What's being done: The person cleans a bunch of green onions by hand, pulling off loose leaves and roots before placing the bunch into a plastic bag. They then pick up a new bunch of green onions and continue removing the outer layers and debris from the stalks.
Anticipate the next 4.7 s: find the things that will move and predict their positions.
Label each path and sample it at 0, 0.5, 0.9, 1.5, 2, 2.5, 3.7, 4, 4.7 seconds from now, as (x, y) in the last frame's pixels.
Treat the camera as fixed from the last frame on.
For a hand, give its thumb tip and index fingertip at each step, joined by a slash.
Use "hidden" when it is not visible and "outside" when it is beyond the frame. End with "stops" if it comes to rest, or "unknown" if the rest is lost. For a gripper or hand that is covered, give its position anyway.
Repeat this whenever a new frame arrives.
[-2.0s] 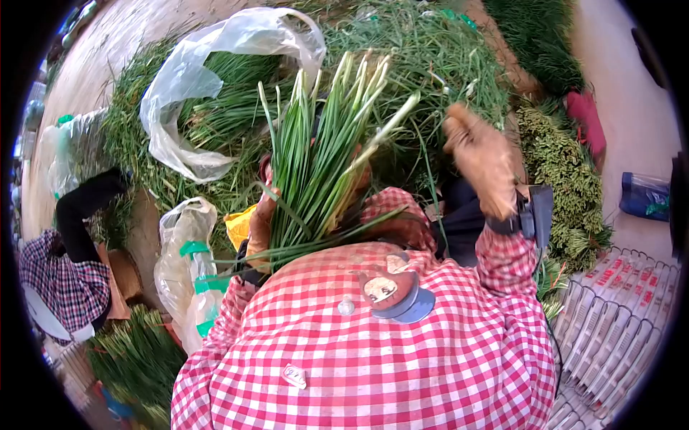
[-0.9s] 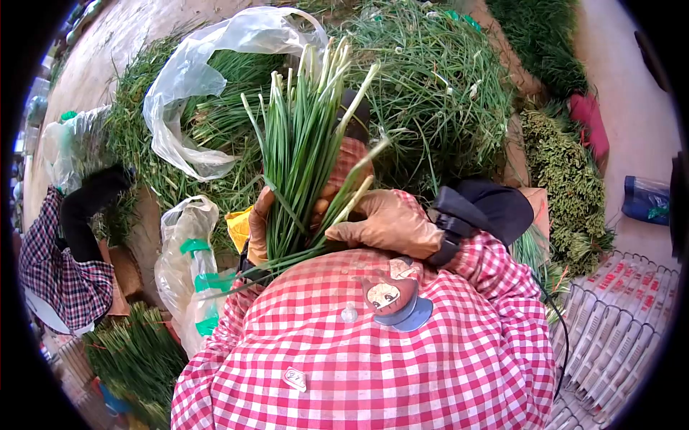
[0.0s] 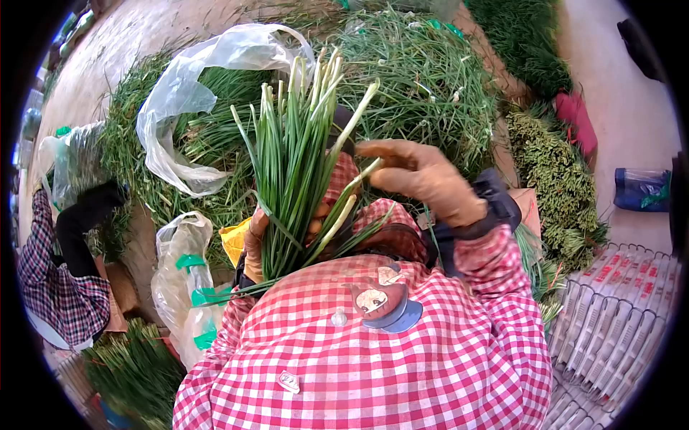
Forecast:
bunch of green onions: (293, 167) (293, 171) (288, 167) (284, 161) (319, 160) (305, 149) (315, 168) (316, 164) (319, 148)
few green onion stalks: hidden hidden (466, 88) (425, 137) (475, 103) (657, 212) hidden hidden hidden
left hand: (255, 214)/(306, 194) (256, 214)/(302, 190) (252, 220)/(298, 191) (257, 227)/(300, 199) (273, 222)/(319, 201) (273, 211)/(312, 202) (284, 227)/(316, 204) (305, 236)/(332, 209) (292, 224)/(316, 202)
right hand: (376, 175)/(365, 153) (422, 133)/(421, 131) (538, 78)/(524, 69) (525, 88)/(502, 84) (569, 44)/(540, 35) (656, 201)/(651, 205) (367, 169)/(354, 169) (470, 102)/(460, 111) (522, 147)/(507, 145)

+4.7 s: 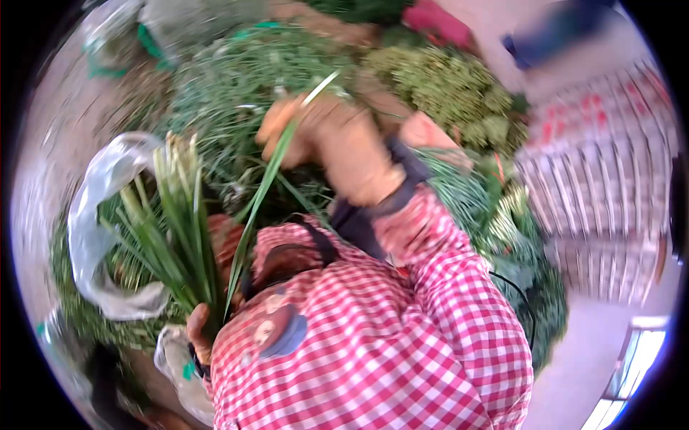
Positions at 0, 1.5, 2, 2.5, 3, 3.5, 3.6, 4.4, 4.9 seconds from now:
bunch of green onions: (178, 236) (236, 207) (214, 237) (218, 251) (218, 251) (213, 249) (206, 253) (200, 254) (210, 255)
left hand: (196, 307)/(207, 275) (233, 275)/(201, 230) (209, 295)/(200, 253) (233, 303)/(230, 282) (201, 293)/(220, 279) (218, 285)/(212, 272) (214, 285)/(214, 272) (188, 304)/(200, 280) (200, 305)/(205, 285)
right hand: (296, 119)/(280, 131) (233, 172)/(200, 200) (192, 183)/(152, 241) (232, 47)/(214, 54) (235, 183)/(224, 178) (197, 245)/(223, 231) (203, 249)/(216, 244) (223, 229)/(225, 195) (234, 110)/(227, 88)

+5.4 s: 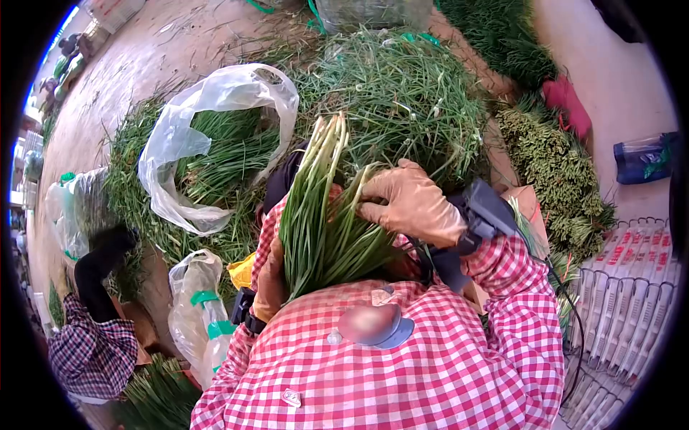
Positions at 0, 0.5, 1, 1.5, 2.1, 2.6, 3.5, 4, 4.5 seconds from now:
bunch of green onions: (325, 220) (331, 220) (338, 215) (352, 220) (344, 233) (328, 223) (327, 226) (339, 184) (490, 151)
left hand: (273, 242)/(298, 222) (279, 253)/(298, 229) (314, 269)/(319, 240) (300, 258)/(312, 238) (304, 255)/(307, 239) (267, 226)/(284, 209) (272, 243)/(285, 228) (338, 219)/(327, 184) (338, 213)/(342, 172)
right hand: (365, 208)/(357, 197) (469, 86)/(482, 64) (362, 168)/(368, 171) (340, 155)/(363, 152) (321, 187)/(321, 188) (468, 204)/(465, 197) (501, 130)/(517, 106) (352, 211)/(326, 204) (480, 130)/(444, 129)

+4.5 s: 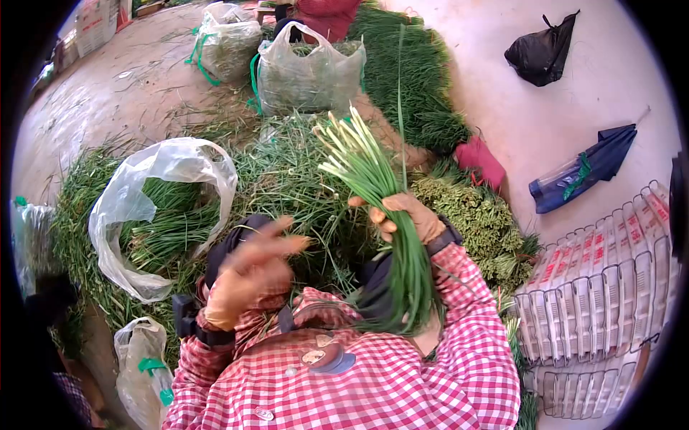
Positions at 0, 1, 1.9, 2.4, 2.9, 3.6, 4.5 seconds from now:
bunch of green onions: (396, 215) (399, 258) (311, 232) (325, 242) (311, 223) (340, 258) (255, 193)
left hand: (287, 269)/(288, 239) (320, 284)/(302, 282) (323, 214)/(330, 194) (321, 205)/(331, 197) (282, 146)/(291, 121) (338, 178)/(372, 196) (149, 98)/(156, 90)
right hand: (388, 201)/(360, 204) (418, 271)/(368, 262) (353, 158)/(350, 143) (320, 181)/(327, 169) (340, 249)/(337, 237) (345, 157)/(323, 115) (367, 215)/(361, 193)

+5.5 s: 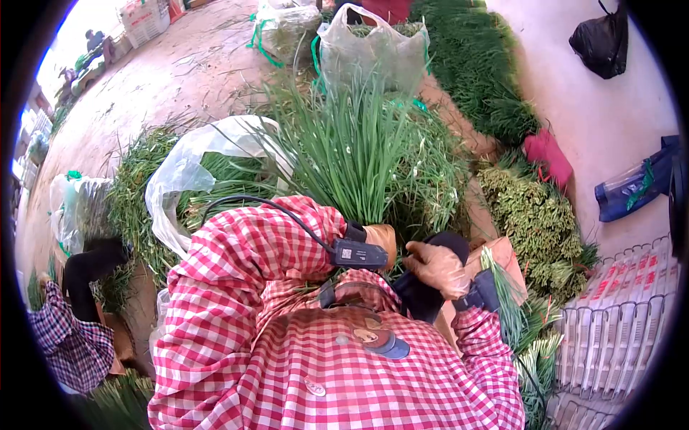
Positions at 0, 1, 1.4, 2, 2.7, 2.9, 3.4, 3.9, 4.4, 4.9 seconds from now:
bunch of green onions: (353, 172) (431, 172) (585, 257) (513, 290) (497, 290) stops
bunch of green onions: hidden hidden hidden hidden (225, 207) (225, 207) (225, 207) (215, 213) (217, 233) (219, 238)
left hand: (384, 257)/(380, 251) (516, 301)/(519, 278) (595, 200)/(610, 202) (282, 109)/(298, 107) (160, 287)/(163, 289) (194, 272)/(199, 273) (220, 270)/(236, 270) (190, 236)/(201, 235) (212, 245)/(212, 242) (194, 253)/(200, 246)
right hand: (407, 262)/(414, 247) (413, 239)/(455, 195) (531, 226)/(555, 188) (499, 296)/(525, 275) (496, 294)/(514, 285) (456, 202)/(469, 187) (234, 196)/(233, 184) (225, 222)/(217, 185) (229, 223)/(208, 215) (233, 245)/(219, 214)

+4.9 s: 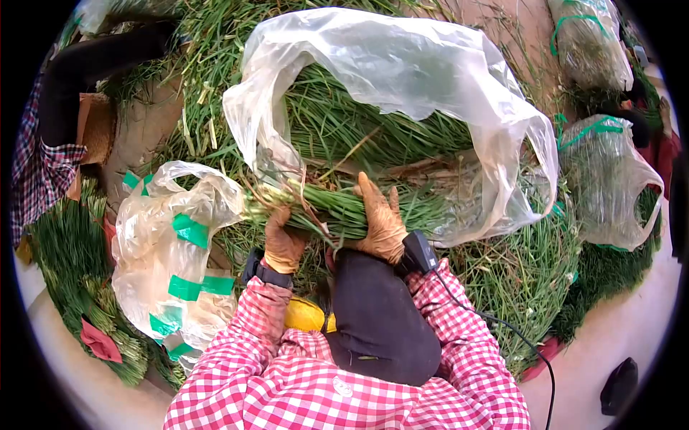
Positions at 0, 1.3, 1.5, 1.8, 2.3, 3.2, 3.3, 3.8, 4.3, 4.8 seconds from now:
bunch of green onions: (334, 210) outside outside (428, 426) (430, 416) (431, 411) (429, 414) (418, 396) (424, 391) (427, 396)
left hand: (280, 211)/(295, 194) outside outside outside/(413, 429) outside/(404, 421) outside/(400, 423) outside/(400, 424) (384, 423)/(394, 399) (386, 421)/(395, 398) (386, 426)/(396, 405)
right hand: (345, 244)/(366, 177) outside outside/(493, 425) (511, 429)/(504, 418) outside/(463, 420) outside/(465, 426) outside/(468, 424) (527, 385)/(530, 378) (445, 425)/(450, 419) outside/(492, 412)

